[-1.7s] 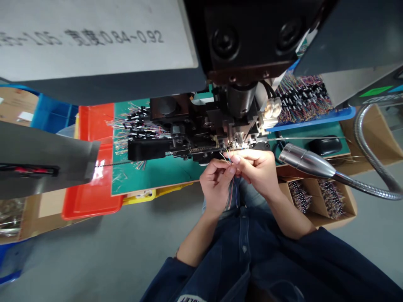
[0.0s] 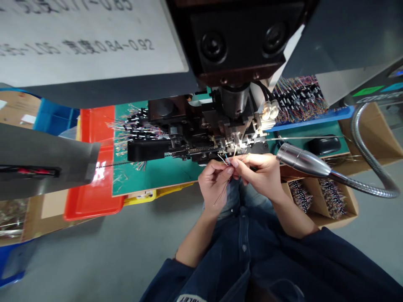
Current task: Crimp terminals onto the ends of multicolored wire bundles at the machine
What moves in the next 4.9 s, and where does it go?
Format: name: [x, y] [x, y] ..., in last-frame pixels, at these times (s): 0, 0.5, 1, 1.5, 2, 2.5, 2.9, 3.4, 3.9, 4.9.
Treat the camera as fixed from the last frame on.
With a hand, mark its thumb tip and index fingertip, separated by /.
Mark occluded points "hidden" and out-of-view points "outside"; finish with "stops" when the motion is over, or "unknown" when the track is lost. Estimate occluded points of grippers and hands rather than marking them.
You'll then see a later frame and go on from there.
right hand: [231, 161]/[237, 179] [233, 152]/[230, 165] [233, 150]/[228, 163] [232, 152]/[227, 163] [231, 150]/[227, 161] [232, 153]/[227, 161] [232, 149]/[227, 161] [228, 155]/[227, 165] [232, 151]/[227, 160] [232, 149]/[227, 160]

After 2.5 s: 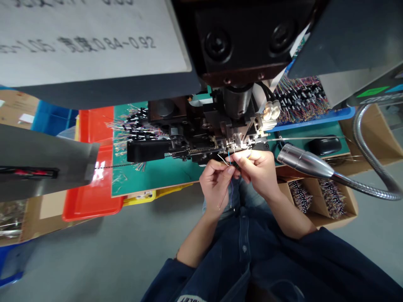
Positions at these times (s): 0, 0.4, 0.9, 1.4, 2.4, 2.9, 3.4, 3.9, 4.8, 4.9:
multicolored wire bundle with black sleeve: [231, 170] [230, 170] [234, 171] [231, 170] [234, 170] [236, 172] [247, 192] [368, 92] [338, 90] [333, 89]
left hand: [232, 166]/[227, 173] [231, 165]/[226, 170] [234, 166]/[230, 172] [231, 165]/[227, 170] [234, 165]/[229, 169] [236, 168]/[230, 172] [252, 187]/[244, 186] [274, 193]/[271, 191] [259, 190]/[253, 188] [220, 185]/[216, 181]
right hand: [233, 154]/[227, 162] [233, 150]/[228, 162] [229, 156]/[228, 166] [233, 151]/[228, 161] [233, 150]/[228, 161] [232, 156]/[228, 163] [250, 199]/[248, 196] [364, 108]/[353, 112] unknown

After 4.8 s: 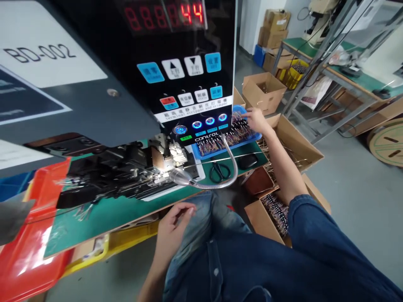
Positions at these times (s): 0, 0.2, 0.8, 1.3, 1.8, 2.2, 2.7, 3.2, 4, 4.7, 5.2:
multicolored wire bundle with black sleeve: hidden hidden hidden [120, 226] [101, 228] [139, 224] [164, 213] [171, 210] [173, 207] [164, 214] [164, 213]
left hand: [193, 208]/[193, 208] [161, 213]/[160, 210] [100, 199]/[97, 198] [109, 223]/[111, 219] [107, 224]/[106, 221] [144, 225]/[146, 226] [148, 210]/[159, 205] [165, 201]/[167, 207] [176, 209]/[173, 212] [169, 208]/[167, 212] [169, 209]/[166, 212]

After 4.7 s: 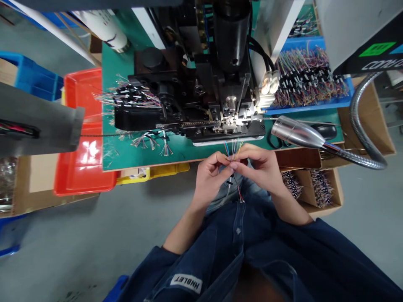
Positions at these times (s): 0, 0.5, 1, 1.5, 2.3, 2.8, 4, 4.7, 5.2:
multicolored wire bundle with black sleeve: [232, 170] [232, 169] [228, 170] [230, 170] [231, 171] [230, 165] [224, 151] stops
left hand: [236, 165]/[228, 168] [234, 166]/[228, 167] [231, 164]/[224, 167] [234, 165]/[227, 168] [237, 169]/[230, 172] [234, 164]/[227, 166] [225, 142]/[221, 146] [226, 143]/[223, 151] [223, 141]/[220, 147]
right hand: [233, 166]/[232, 163] [238, 153]/[235, 149] [232, 162]/[232, 165] [233, 164]/[228, 164] [232, 164]/[231, 164] [230, 155]/[228, 155] [230, 127]/[226, 141] [228, 132]/[223, 141] [228, 126]/[224, 140]

